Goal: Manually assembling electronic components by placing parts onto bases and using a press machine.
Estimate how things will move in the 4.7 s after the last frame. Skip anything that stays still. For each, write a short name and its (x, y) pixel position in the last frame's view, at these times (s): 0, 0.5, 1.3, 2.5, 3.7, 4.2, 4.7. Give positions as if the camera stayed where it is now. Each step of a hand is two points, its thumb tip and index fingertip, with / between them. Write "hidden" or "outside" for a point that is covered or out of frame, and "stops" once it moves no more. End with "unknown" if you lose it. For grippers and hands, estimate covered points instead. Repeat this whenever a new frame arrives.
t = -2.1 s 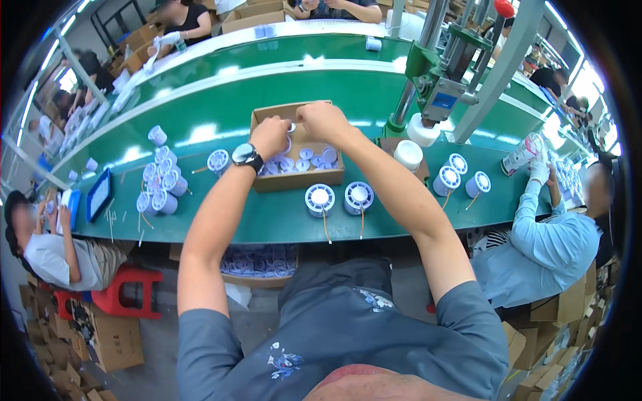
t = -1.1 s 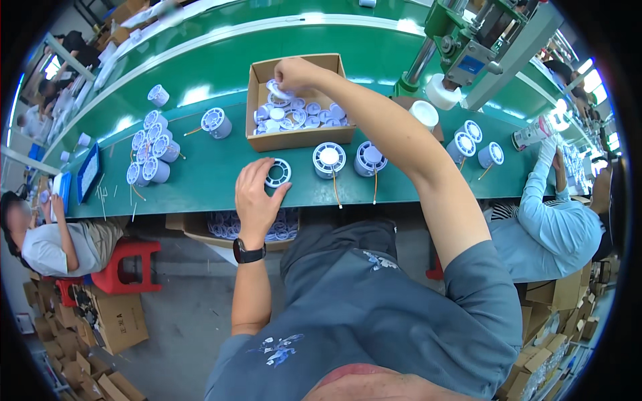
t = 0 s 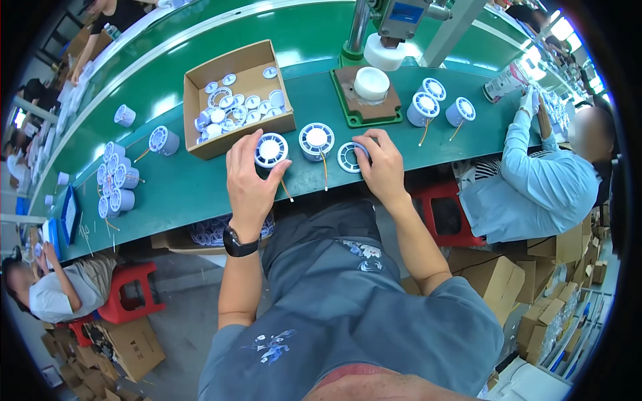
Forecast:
white slotted plastic ring: (270, 149) (269, 149) (267, 149) (245, 155) stops
white slotted plastic ring: (352, 157) (351, 158) (351, 158) (319, 138) (328, 144) stops
lavender cylindrical housing with wire: (271, 154) (271, 154) (269, 153) (249, 158) stops
left hand: (286, 162)/(260, 133) (293, 157)/(256, 130) (297, 151)/(256, 139) (261, 169)/(232, 139) (252, 170)/(220, 143) (266, 165)/(234, 141) (271, 160)/(233, 140)
right hand: (357, 150)/(357, 139) (357, 153)/(356, 143) (357, 151)/(356, 143) (315, 155)/(317, 123) (325, 165)/(321, 131) (350, 143)/(348, 122) (357, 142)/(353, 127)

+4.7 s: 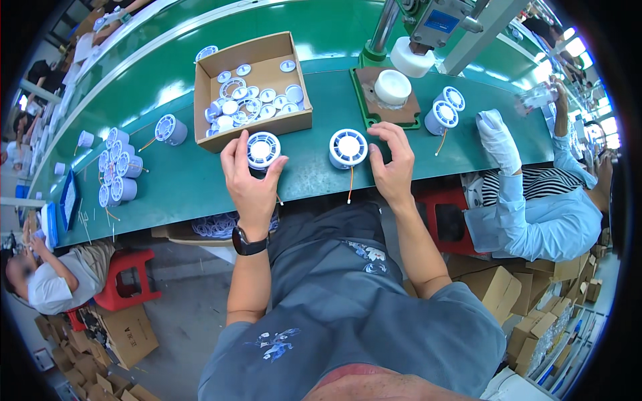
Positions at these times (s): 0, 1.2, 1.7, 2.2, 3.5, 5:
white slotted plastic ring: (348, 146) (361, 116) hidden hidden hidden (506, 121)
lavender cylindrical housing with wire: (347, 149) (359, 119) (392, 80) (396, 86) (405, 80) (505, 126)
lavender cylindrical housing with wire: (206, 54) (206, 54) (206, 54) (206, 54) (323, 16) (329, 141)
left hand: (284, 158)/(245, 135) (372, 128)/(351, 96) (407, 83)/(390, 63) (401, 96)/(386, 69) (321, 27)/(319, 6) (273, 153)/(249, 122)
right hand: (374, 146)/(371, 131) (498, 109)/(503, 96) unknown

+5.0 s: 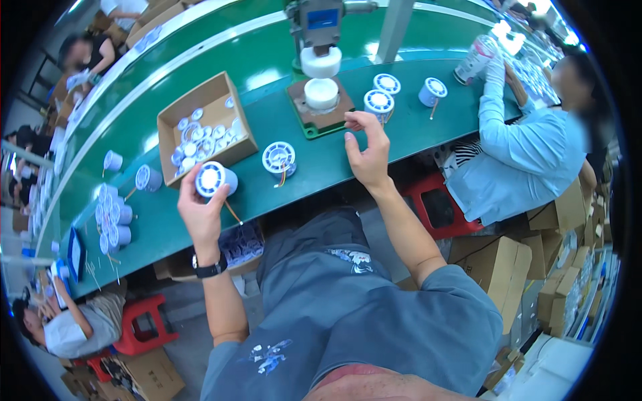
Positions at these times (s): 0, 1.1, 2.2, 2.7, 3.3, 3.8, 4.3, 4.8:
white slotted plastic ring: (210, 178) hidden (329, 81) (329, 81) (328, 81) (326, 81) (429, 95) (415, 95)
lavender cylindrical housing with wire: (215, 180) (327, 96) (329, 92) (323, 85) (323, 85) (322, 90) (427, 99) (412, 100)
lavender cylindrical housing with wire: (112, 161) (112, 161) (112, 161) (112, 161) (112, 161) (112, 161) (112, 161) (120, 109)
left hand: (228, 181)/(204, 160) (336, 85)/(323, 67) (330, 101)/(313, 62) (193, 139)/(178, 110) (234, 178)/(234, 167) (228, 185)/(230, 178) (143, 117)/(143, 97) (132, 120)/(125, 100)

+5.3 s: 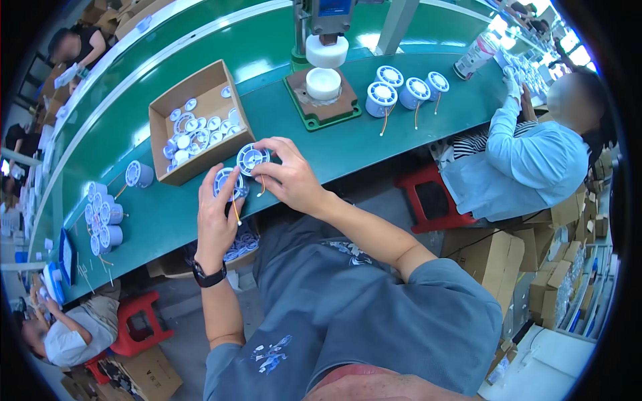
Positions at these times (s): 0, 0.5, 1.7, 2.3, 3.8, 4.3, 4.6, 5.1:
small white round cap: hidden hidden hidden hidden hidden (188, 177) (202, 195) (224, 175)
left hand: (240, 202)/(237, 169) (234, 191)/(231, 159) (227, 180)/(224, 160) (235, 184)/(229, 162) (203, 121)/(203, 110) (194, 181)/(187, 166) (211, 197)/(199, 185) (231, 182)/(219, 167)
right hand: (262, 178)/(258, 168) (285, 172)/(282, 167) (238, 201)/(239, 190) (256, 197)/(258, 195) (214, 114)/(210, 112) (210, 119)/(211, 119) (208, 119)/(204, 116) (286, 151)/(282, 141)

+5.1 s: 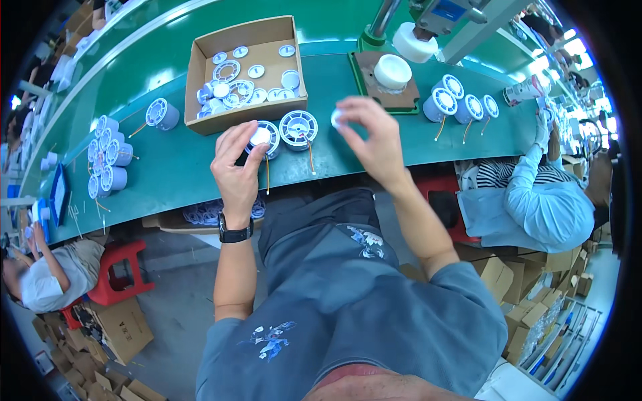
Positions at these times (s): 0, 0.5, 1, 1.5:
small white round cap: (338, 119) (344, 138) (328, 130) (297, 124)
right hand: (338, 128)/(338, 117) (342, 150)/(345, 142) (328, 143)/(330, 131) (302, 137)/(302, 124)

